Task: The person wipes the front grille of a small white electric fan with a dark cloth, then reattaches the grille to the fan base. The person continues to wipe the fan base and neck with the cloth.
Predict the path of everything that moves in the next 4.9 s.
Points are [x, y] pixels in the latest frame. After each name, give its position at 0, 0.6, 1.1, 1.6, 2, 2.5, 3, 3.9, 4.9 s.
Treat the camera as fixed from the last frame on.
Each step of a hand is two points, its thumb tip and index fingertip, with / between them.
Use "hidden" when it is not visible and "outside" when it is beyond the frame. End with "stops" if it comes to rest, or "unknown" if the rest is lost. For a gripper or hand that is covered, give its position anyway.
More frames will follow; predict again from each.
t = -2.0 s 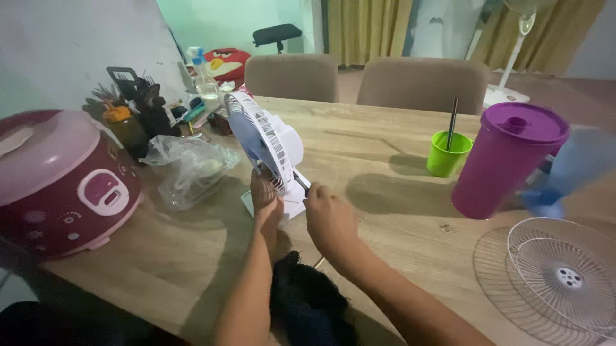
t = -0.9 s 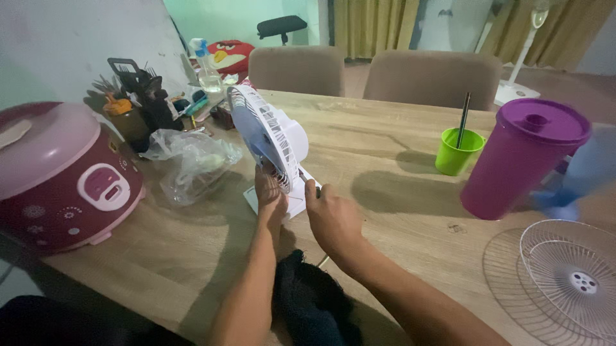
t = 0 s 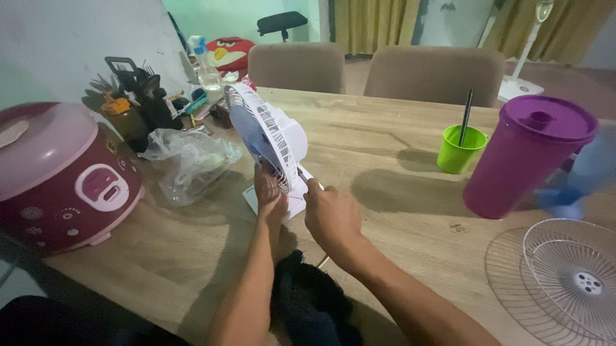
black-handled screwdriver: [311, 183] [307, 184] [316, 190] [359, 195] [350, 187] [365, 210] stops
left hand: [273, 170]/[270, 156] [273, 168]/[271, 158] [271, 168]/[273, 159] [265, 162]/[272, 162] [273, 171]/[281, 179] [266, 175]/[276, 179] [265, 174]/[272, 182] [247, 178]/[262, 181] [251, 177]/[263, 176]
right hand: [307, 198]/[313, 188] [306, 196]/[309, 191] [310, 196]/[321, 195] [359, 213]/[366, 201] [338, 200]/[350, 180] [288, 203]/[301, 179] [289, 201]/[301, 180] [290, 186]/[292, 184] [294, 182]/[298, 174]

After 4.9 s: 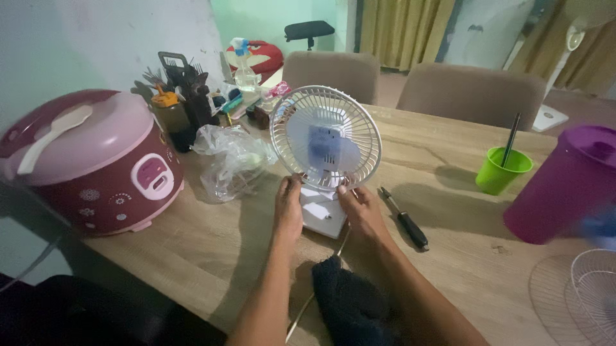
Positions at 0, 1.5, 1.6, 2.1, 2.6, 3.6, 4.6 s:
small white electric fan: [324, 153] [318, 167] [320, 167] [320, 164] [322, 160] [323, 154] [334, 156]
left hand: [295, 178]/[305, 178] [301, 178]/[301, 177] [298, 181]/[303, 184] [290, 179]/[300, 180] [287, 181]/[293, 177] [290, 181]/[295, 183] [304, 182]/[301, 191]
right hand: [341, 187]/[341, 180] [335, 191]/[338, 189] [336, 191]/[339, 186] [347, 192]/[340, 189] [354, 194]/[350, 195] [338, 197]/[335, 196] [362, 173]/[357, 175]

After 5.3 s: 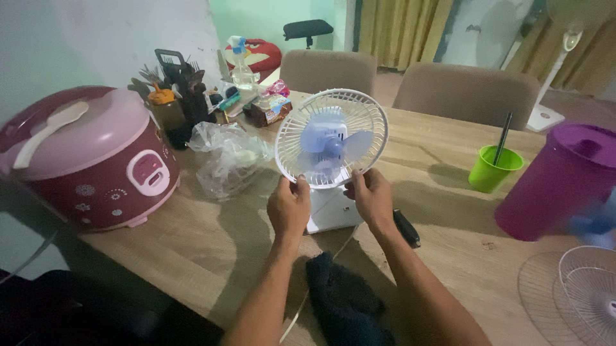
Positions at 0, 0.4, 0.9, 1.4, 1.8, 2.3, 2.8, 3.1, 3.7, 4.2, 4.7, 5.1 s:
small white electric fan: [330, 153] [330, 151] [330, 151] [330, 151] [330, 151] [330, 151] [330, 151] [330, 147] [351, 163] stops
white wire front fan grille: [591, 295] [591, 295] [591, 295] [591, 295] [591, 295] [591, 295] [591, 295] [591, 295] [591, 295] [591, 295] [573, 253] [554, 248]
left hand: [302, 178]/[298, 182] [325, 203]/[318, 202] [334, 213]/[337, 204] [325, 218]/[336, 203] [330, 217]/[337, 207] [311, 190]/[306, 190] [287, 122]/[284, 107] [287, 123]/[276, 108] [305, 144]/[295, 125] [449, 229]/[442, 220] [487, 216]/[476, 214] [478, 218]/[472, 215]
right hand: [354, 170]/[351, 177] [347, 206]/[356, 204] [346, 205]/[355, 204] [344, 208]/[354, 210] [346, 205]/[355, 206] [346, 203]/[359, 193] [377, 124]/[383, 107] [375, 122]/[382, 110] [379, 169]/[383, 166] [466, 224]/[485, 221] [494, 238]/[515, 225] [495, 254]/[503, 230]

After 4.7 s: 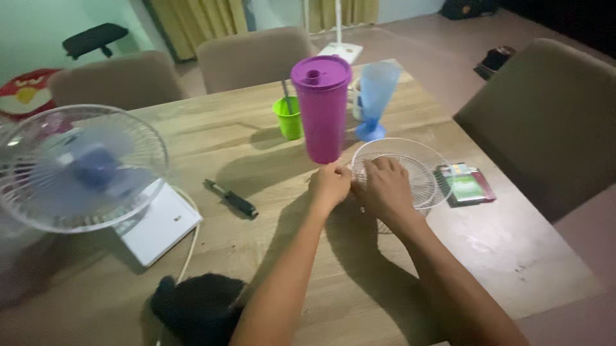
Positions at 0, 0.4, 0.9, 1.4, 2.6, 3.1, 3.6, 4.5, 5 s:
white wire front fan grille: [401, 175] [388, 176] [375, 197] [337, 186] [256, 175] [271, 158] [256, 149] [261, 154] [265, 154]
dark cloth: [197, 309] [197, 309] [197, 309] [197, 309] [276, 242] [277, 176] [244, 187] [251, 181] [242, 191]
left hand: [347, 167]/[342, 168] [342, 171]/[339, 170] [331, 171]/[335, 172] [296, 165]/[301, 168] [213, 162]/[229, 161] [243, 161]/[244, 152] [229, 169]/[229, 159] [238, 183]/[239, 159] [238, 189]/[232, 166]
right hand: [354, 184]/[367, 167] [355, 197]/[358, 175] [416, 177]/[424, 162] [388, 168]/[384, 164] [317, 180]/[304, 189] [316, 127]/[317, 128] [271, 184]/[265, 173] [256, 199]/[258, 176] [262, 188]/[264, 171]

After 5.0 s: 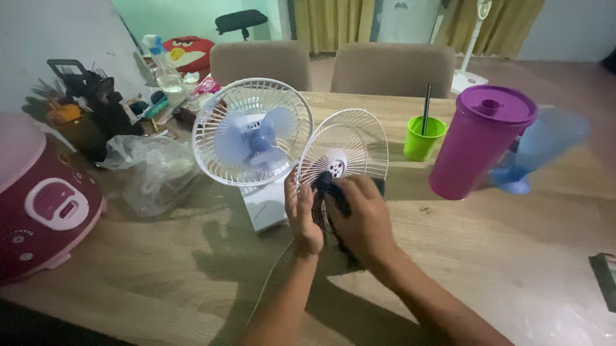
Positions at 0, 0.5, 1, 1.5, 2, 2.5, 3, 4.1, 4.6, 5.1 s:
white wire front fan grille: [343, 163] [341, 161] [344, 168] [336, 165] [339, 168] [342, 169] [345, 177] [357, 196] [345, 191] [364, 190]
dark cloth: [342, 207] [344, 209] [356, 227] [350, 234] [364, 224] [371, 247] [367, 225] [386, 216] [394, 195] [372, 188]
left hand: [303, 193]/[299, 168] [295, 191]/[294, 164] [292, 189]/[295, 161] [297, 185]/[299, 161] [297, 180]/[299, 158] [295, 177]/[291, 153] [307, 179]/[305, 153] [322, 183]/[325, 161] [314, 179]/[312, 158] [350, 192]/[344, 161]
right hand: [330, 197]/[336, 181] [332, 197]/[337, 178] [323, 230]/[317, 210] [326, 229]/[317, 214] [372, 171]/[372, 158] [365, 206]/[363, 199] [370, 176]/[377, 166] [370, 172]/[399, 166] [430, 134]/[420, 154] [377, 165]/[373, 148]

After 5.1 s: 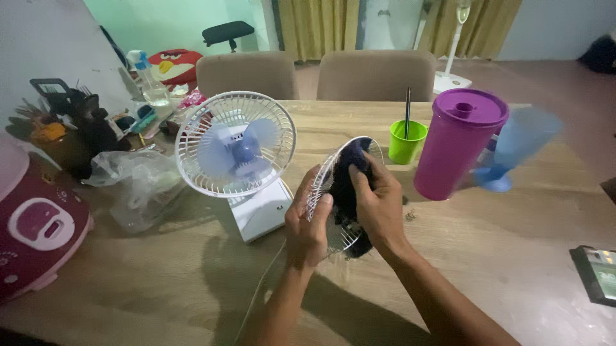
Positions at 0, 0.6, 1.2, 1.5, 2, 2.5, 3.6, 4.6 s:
white wire front fan grille: [342, 194] [344, 172] [356, 194] [342, 186] [302, 176] [317, 176] [308, 174] [307, 173]
dark cloth: [350, 192] [356, 180] [400, 191] [394, 165] [355, 181] [349, 189] [360, 183] [370, 194]
left hand: [327, 197]/[322, 167] [377, 226]/[333, 171] [280, 179]/[302, 181] [276, 182]/[294, 180] [250, 178]/[275, 165] [284, 185]/[310, 183] [258, 185]/[294, 167] [283, 196]/[305, 167]
right hand: [353, 170]/[351, 153] [357, 172]/[355, 158] [409, 152]/[392, 149] [419, 133]/[421, 134] [331, 212]/[335, 193] [317, 227]/[316, 197] [343, 199]/[343, 170] [345, 197]/[342, 184]

